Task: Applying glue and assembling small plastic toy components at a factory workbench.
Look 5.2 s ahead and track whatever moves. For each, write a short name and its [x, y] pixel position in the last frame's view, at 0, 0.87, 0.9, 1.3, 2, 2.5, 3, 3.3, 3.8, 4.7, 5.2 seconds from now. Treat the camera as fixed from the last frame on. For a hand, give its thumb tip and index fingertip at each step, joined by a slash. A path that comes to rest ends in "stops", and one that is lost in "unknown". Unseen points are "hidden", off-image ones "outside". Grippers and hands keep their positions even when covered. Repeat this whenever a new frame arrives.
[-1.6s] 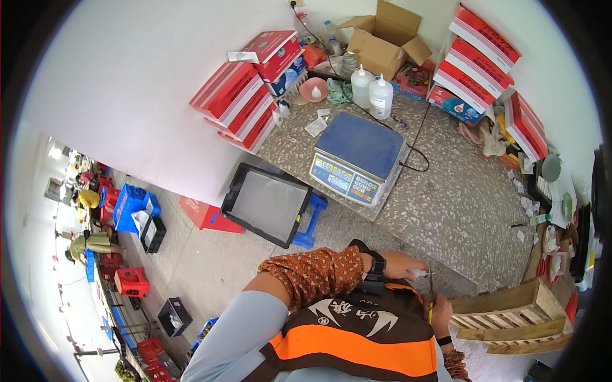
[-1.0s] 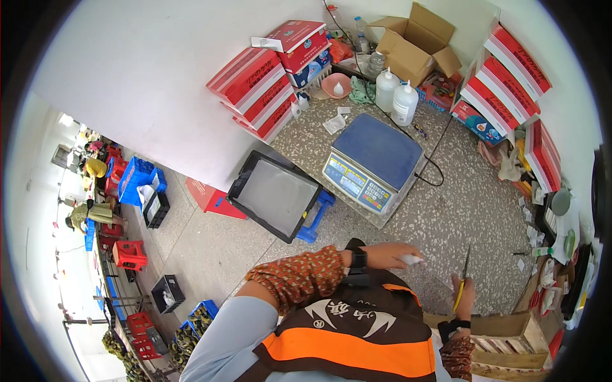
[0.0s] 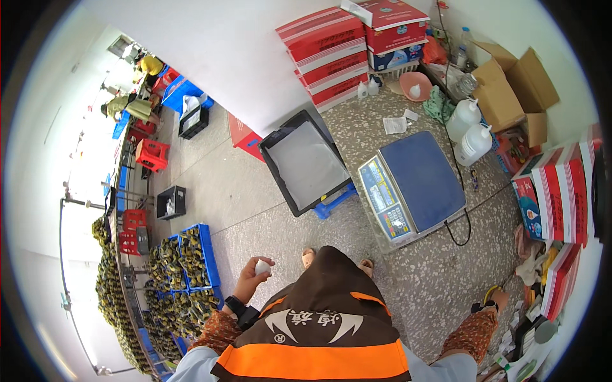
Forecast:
yellow-handled scissors: [492, 294] [479, 290] [479, 290] hidden hidden hidden hidden hidden hidden hidden hidden
small white glue bottle with red label: [262, 267] [221, 251] [220, 251] [217, 282] [233, 275] [232, 266] [231, 266] [231, 266] [232, 262] [232, 257] [233, 256]
small white glue bottle with red label: [415, 91] [415, 91] [415, 91] [415, 91] [415, 91] [415, 91] [415, 91] [420, 94] [419, 93] [413, 75] [353, 49]
left hand: [269, 274]/[269, 262] [227, 255]/[226, 245] [226, 255]/[224, 246] [223, 284]/[217, 276] [239, 275]/[233, 269] [238, 266]/[232, 258] [237, 267]/[232, 259] [237, 266]/[231, 259] [238, 264]/[233, 256] [239, 258]/[234, 252] [239, 257]/[233, 249]
right hand: [500, 290]/[499, 295] [437, 152]/[440, 153] [424, 142]/[427, 144] [381, 91]/[392, 93] [398, 91]/[398, 90] [387, 93]/[393, 92] [428, 94]/[433, 100] [436, 94]/[440, 98] [437, 97]/[437, 95] [425, 85]/[430, 81] [385, 56]/[386, 57]

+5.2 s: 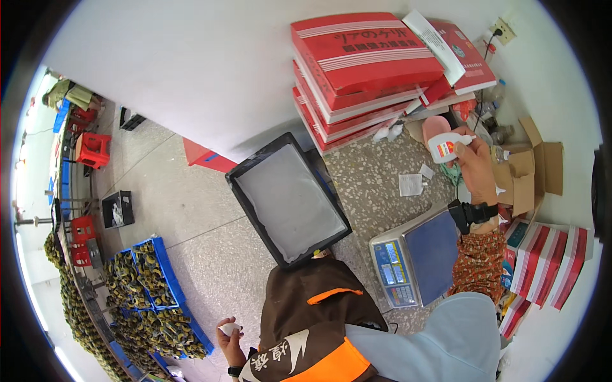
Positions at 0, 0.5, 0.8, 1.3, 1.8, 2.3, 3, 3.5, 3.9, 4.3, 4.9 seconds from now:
small white glue bottle with red label: [229, 329] [204, 333] [177, 346] [118, 341] [78, 295] [60, 259] [59, 206] [65, 191] [55, 175] [54, 166] [53, 171]
small white glue bottle with red label: [447, 146] [285, 185] [130, 263] [93, 268] [85, 232] [61, 225] [61, 171] [67, 140] [73, 125] [77, 115] [57, 141]
left hand: [236, 329]/[226, 320] [214, 331]/[205, 323] [187, 343]/[179, 337] [128, 338]/[124, 331] [89, 296]/[87, 288] [70, 260]/[68, 256] [66, 209]/[66, 206] [70, 193]/[70, 194] [61, 176]/[60, 176] [59, 167]/[58, 168] [57, 172]/[57, 174]
right hand: [457, 141]/[450, 132] [310, 162]/[327, 155] [148, 231]/[169, 227] [98, 250]/[108, 250] [92, 224]/[95, 220] [71, 219]/[64, 218] [68, 170]/[65, 167] [71, 140]/[71, 137] [77, 124]/[77, 120] [80, 115]/[81, 112] [59, 139]/[59, 139]

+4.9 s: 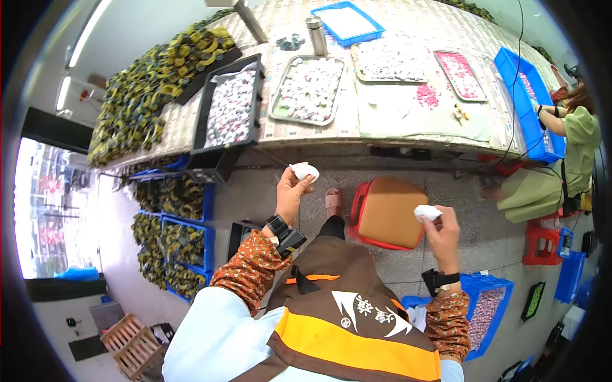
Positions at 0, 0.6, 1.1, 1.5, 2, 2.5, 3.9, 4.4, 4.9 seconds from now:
small white glue bottle with red label: [305, 171] [334, 136] [340, 136] [338, 128] [331, 115] [351, 97] stops
small white glue bottle with red label: [427, 213] [352, 70] [343, 51] [347, 52] [338, 51] stops
small translucent white glue bottle: hidden [372, 100] [372, 100] [372, 100] [372, 100] [373, 98] [386, 160] [385, 168] [390, 180]
left hand: [309, 177]/[307, 167] [332, 147]/[338, 131] [340, 149]/[341, 131] [339, 138]/[336, 122] [337, 122]/[329, 115] [355, 102]/[346, 96] [395, 160]/[385, 150] [393, 167]/[380, 157] [403, 183]/[395, 168]
right hand: [425, 219]/[433, 211] [355, 76]/[363, 79] [347, 56]/[356, 55] [347, 55]/[356, 55] [378, 70]/[375, 68] [376, 101]/[370, 90] [379, 151]/[390, 148] [377, 163]/[391, 161] [381, 173]/[392, 171]

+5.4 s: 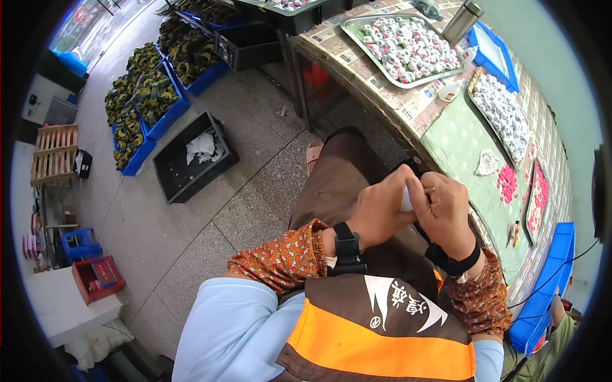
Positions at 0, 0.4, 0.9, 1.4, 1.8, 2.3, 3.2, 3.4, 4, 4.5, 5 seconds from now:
small white glue bottle with red label: [448, 93] [448, 93] [448, 93] [448, 93] [448, 93] [448, 93] [448, 93] [448, 93] [448, 93] [446, 96] [469, 128]
small translucent white glue bottle: [406, 200] [405, 223] [404, 195] [404, 204] [415, 162] [431, 147] [455, 148] [460, 145] [445, 142] [425, 121] [425, 121]
small white nozzle cap: hidden hidden hidden [417, 192] [431, 154] [444, 143] [469, 143] [475, 143] [471, 148] [473, 144] [474, 140]
left hand: [418, 209]/[410, 182] [415, 239]/[419, 210] [412, 200]/[402, 179] [407, 232]/[422, 206] [424, 176]/[412, 153] [435, 163]/[425, 139] [454, 162]/[450, 140] [458, 161]/[454, 138] [451, 155]/[447, 134] [433, 135]/[430, 113] [430, 134]/[430, 111]
right hand: [409, 179]/[425, 198] [406, 207]/[420, 217] [406, 181]/[424, 186] [410, 208]/[422, 194] [419, 158]/[432, 157] [441, 151]/[445, 143] [463, 147]/[469, 150] [470, 147]/[475, 142] [470, 152]/[474, 145] [445, 101]/[451, 85] [461, 139]/[465, 124]

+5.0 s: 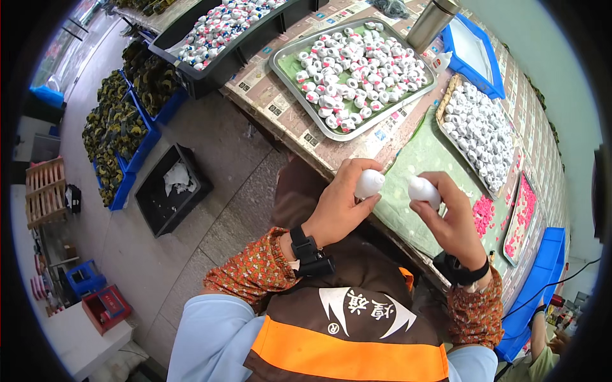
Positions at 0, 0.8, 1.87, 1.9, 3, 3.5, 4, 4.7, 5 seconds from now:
small white glue bottle with red label: [424, 192] [428, 217] [438, 214] [438, 214] [440, 208] [441, 205] [441, 202] stops
small translucent white glue bottle: [369, 183] [384, 207] [393, 214] [393, 214] [395, 209] [397, 209] stops
left hand: [377, 196]/[378, 167] [378, 218]/[392, 190] [391, 227]/[393, 197] [392, 227]/[394, 197] [390, 223]/[404, 193] [393, 224]/[406, 193] [392, 224]/[407, 192] [394, 220]/[409, 187] [395, 218]/[409, 186]
right hand: [413, 204]/[420, 184] [417, 228]/[437, 215] [424, 217]/[443, 216] [424, 218]/[444, 217] [429, 204]/[445, 211] [430, 199]/[446, 207] [428, 197]/[445, 203] [426, 193]/[449, 201] [427, 192]/[450, 200]

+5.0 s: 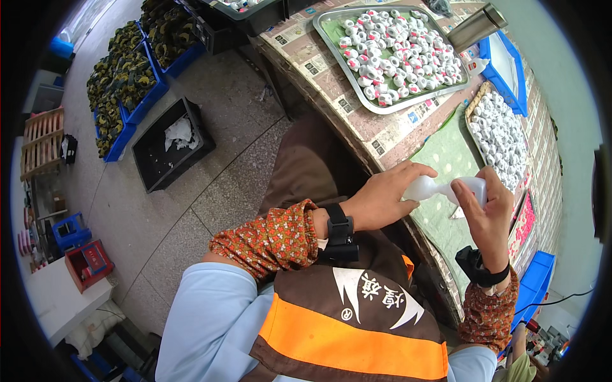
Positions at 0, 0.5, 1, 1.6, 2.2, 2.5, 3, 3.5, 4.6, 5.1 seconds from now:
small white glue bottle with red label: [468, 190] [470, 188] [468, 184] [471, 183] [474, 182] [477, 182] [480, 184] [481, 184] [470, 187] [473, 185]
right hand: [455, 182]/[474, 194] [456, 181]/[474, 193] [457, 175]/[471, 190] [459, 172]/[475, 188] [463, 171]/[478, 185] [466, 171]/[480, 185] [471, 172]/[485, 187] [471, 173]/[486, 187] [459, 175]/[475, 188] [462, 175]/[478, 190]

